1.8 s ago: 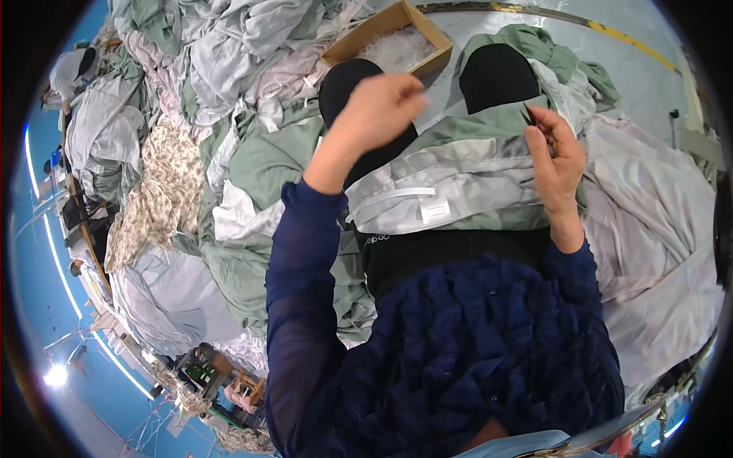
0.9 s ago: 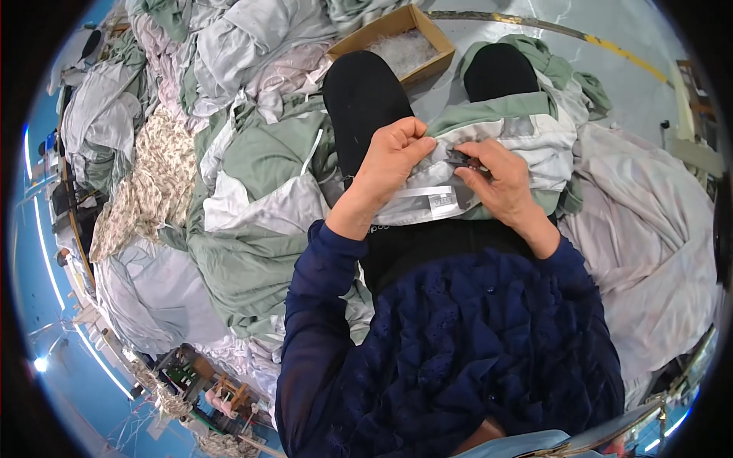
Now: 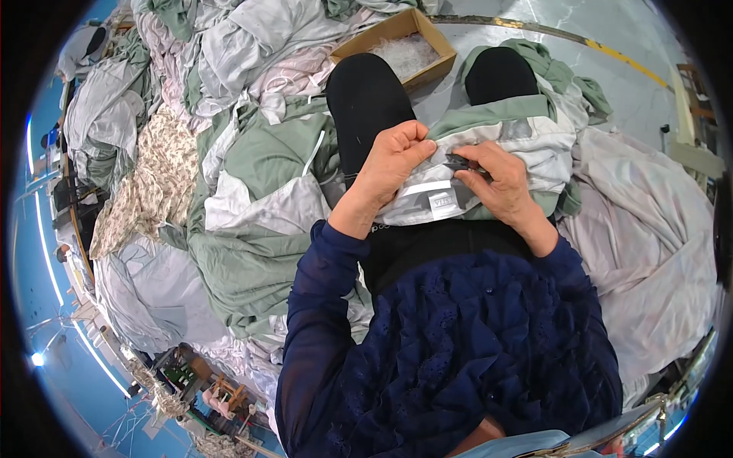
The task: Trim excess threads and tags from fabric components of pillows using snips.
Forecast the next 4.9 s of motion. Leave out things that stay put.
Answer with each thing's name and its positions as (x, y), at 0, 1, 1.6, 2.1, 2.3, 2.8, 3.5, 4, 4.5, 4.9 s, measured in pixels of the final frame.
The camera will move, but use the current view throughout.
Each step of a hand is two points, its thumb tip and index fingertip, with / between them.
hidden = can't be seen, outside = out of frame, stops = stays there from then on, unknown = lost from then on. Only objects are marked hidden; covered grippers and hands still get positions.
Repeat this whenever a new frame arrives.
green and white fabric cover: hidden (486, 142) (481, 161) (480, 164) (483, 164) (485, 169) (487, 176) stops
black thread snips: (467, 164) (460, 166) (541, 114) (523, 127) (523, 128) (518, 141) (508, 152) (504, 153) (498, 156) (497, 156)
right hand: (462, 173)/(460, 151) (456, 174)/(454, 155) (533, 122)/(533, 106) (517, 131)/(522, 116) (513, 131)/(520, 117) (511, 149)/(512, 128) (513, 162)/(509, 138) (510, 164)/(504, 138) (507, 166)/(500, 144) (506, 164)/(501, 146)

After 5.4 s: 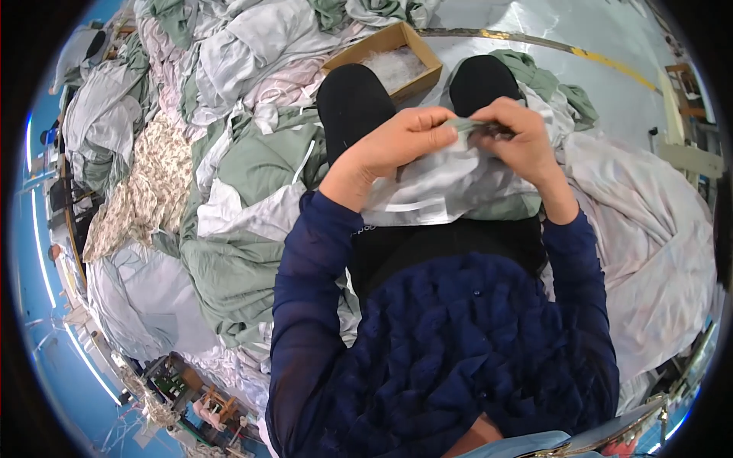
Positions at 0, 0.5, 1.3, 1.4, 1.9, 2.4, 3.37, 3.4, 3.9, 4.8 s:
green and white fabric cover: (458, 174) (467, 107) (423, 117) (422, 121) (453, 122) (479, 109) (433, 127) (431, 129) (422, 123) (502, 120)
black thread snips: (493, 131) (520, 102) (503, 160) (503, 163) (538, 160) (537, 144) (616, 128) (615, 125) (619, 118) (613, 125)
left hand: (452, 141)/(457, 139) (379, 87)/(394, 77) (167, 202)/(176, 169) (175, 208)/(182, 178) (316, 165)/(307, 156) (476, 158)/(508, 139) (231, 197)/(232, 191) (232, 196)/(233, 190) (238, 184)/(242, 180) (460, 115)/(455, 77)
right hand: (484, 135)/(481, 108) (501, 104)/(505, 81) (500, 167)/(503, 142) (505, 164)/(507, 143) (530, 162)/(533, 150) (530, 139)/(539, 132) (614, 131)/(615, 113) (612, 129)/(612, 110) (610, 119)/(611, 107) (605, 129)/(605, 116)

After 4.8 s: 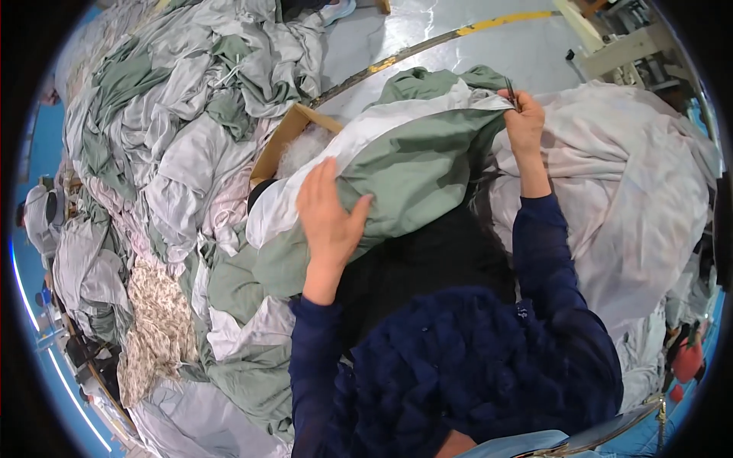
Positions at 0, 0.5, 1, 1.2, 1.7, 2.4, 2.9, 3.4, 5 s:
green and white fabric cover: (407, 160) (391, 178) (373, 187) (375, 190) (366, 199) (367, 200) (379, 193) (394, 192) (396, 214)
black thread snips: (512, 95) (518, 113) (529, 122) (530, 127) (538, 136) (507, 127) (409, 121) (482, 157) (478, 146)
left hand: (355, 192)/(332, 165) (272, 295)/(266, 283) (193, 347)/(194, 335) (195, 352)/(196, 342) (218, 346)/(217, 340) (231, 343)/(225, 341) (320, 172)/(318, 178) (333, 175)/(327, 181) (340, 258)/(323, 247)
right hand: (506, 105)/(500, 93) (514, 111)/(516, 101) (523, 122)/(523, 108) (525, 124)/(525, 111) (531, 130)/(535, 116) (489, 127)/(481, 127) (411, 121)/(410, 117) (467, 163)/(471, 163) (470, 156)/(474, 155)

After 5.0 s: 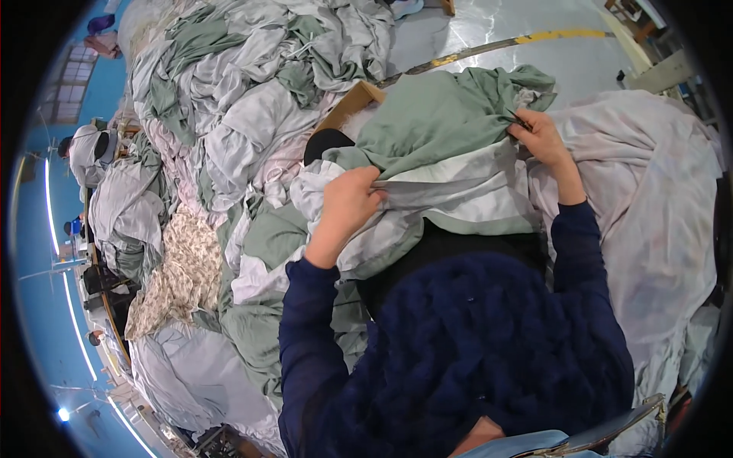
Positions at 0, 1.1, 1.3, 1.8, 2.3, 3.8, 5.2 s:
green and white fabric cover: (441, 166) (401, 178) (399, 174) (399, 182) (393, 187) (408, 181) (395, 183)
black thread snips: (520, 121) (451, 120) (457, 112) (485, 91) (448, 113) (490, 150) (513, 119)
left hand: (383, 197)/(370, 183) (318, 191)/(323, 195) (305, 194)/(309, 195) (205, 250)/(208, 251) (264, 190)/(262, 194) (292, 146)/(293, 153) (285, 168)/(285, 176)
right hand: (512, 129)/(516, 130) (450, 127)/(445, 117) (459, 120)/(453, 113) (473, 101)/(472, 96) (452, 116)/(451, 110) (481, 155)/(489, 147) (500, 129)/(508, 134)

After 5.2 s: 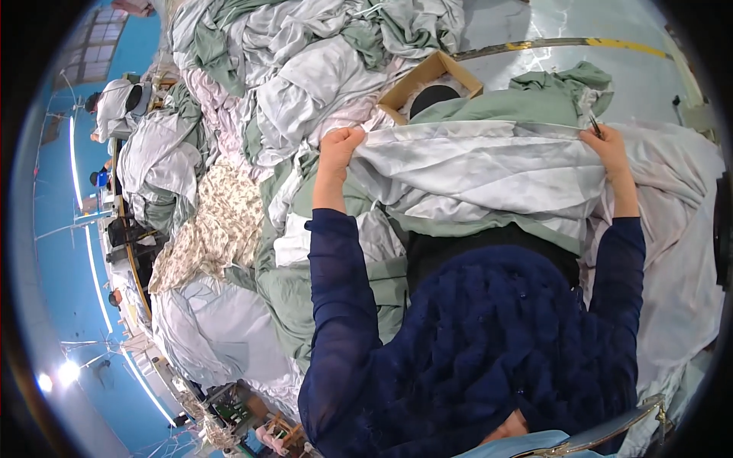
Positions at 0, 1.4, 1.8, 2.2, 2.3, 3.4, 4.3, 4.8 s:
green and white fabric cover: (481, 166) (502, 167) (493, 171) (488, 176) (489, 175) (483, 159) (473, 157) (469, 163)
black thread snips: (596, 127) (586, 143) (465, 141) (458, 142) (457, 141) (476, 135) (510, 129) (553, 131)
left hand: (363, 132)/(362, 141) (429, 126)/(431, 132) (431, 135)/(433, 140) (425, 135)/(430, 140) (422, 135)/(427, 138) (393, 93)/(398, 97) (411, 133)/(410, 135) (392, 165)/(388, 158)
right hand: (582, 133)/(588, 139) (575, 137)/(581, 135) (468, 149)/(469, 132) (463, 151)/(463, 136) (462, 149)/(461, 135) (476, 144)/(476, 131) (501, 133)/(505, 117) (540, 131)/(547, 133)

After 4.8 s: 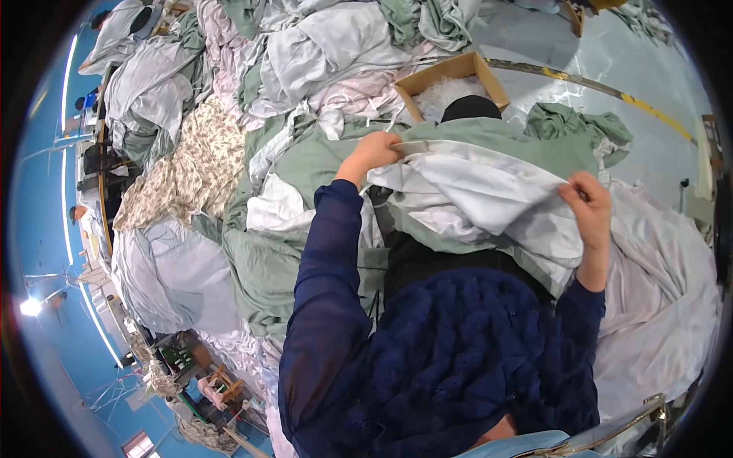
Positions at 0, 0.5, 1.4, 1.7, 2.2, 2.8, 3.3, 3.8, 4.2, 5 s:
green and white fabric cover: (487, 189) (490, 189) (488, 187) (486, 186) (519, 189) (544, 200) (534, 201) (542, 207) (579, 227) (505, 186)
black thread snips: (578, 192) (608, 192) (547, 237) (558, 236) (555, 247) (561, 241) (577, 232) (596, 207) (657, 284) (609, 201)
left hand: (400, 156)/(398, 146) (381, 126)/(384, 134) (352, 187)/(352, 184) (355, 190)/(355, 187) (436, 206)/(434, 188) (459, 227)/(488, 212) (403, 190)/(419, 178) (343, 189)/(355, 171) (248, 181)/(247, 167) (348, 135)/(346, 134)
right hand: (567, 187)/(572, 191) (595, 192)/(593, 194) (551, 238)/(546, 218) (560, 236)/(557, 218) (560, 242)/(558, 232) (559, 237)/(565, 228) (567, 232)/(584, 218) (596, 206)/(599, 196) (647, 273)/(652, 268) (597, 199)/(597, 204)

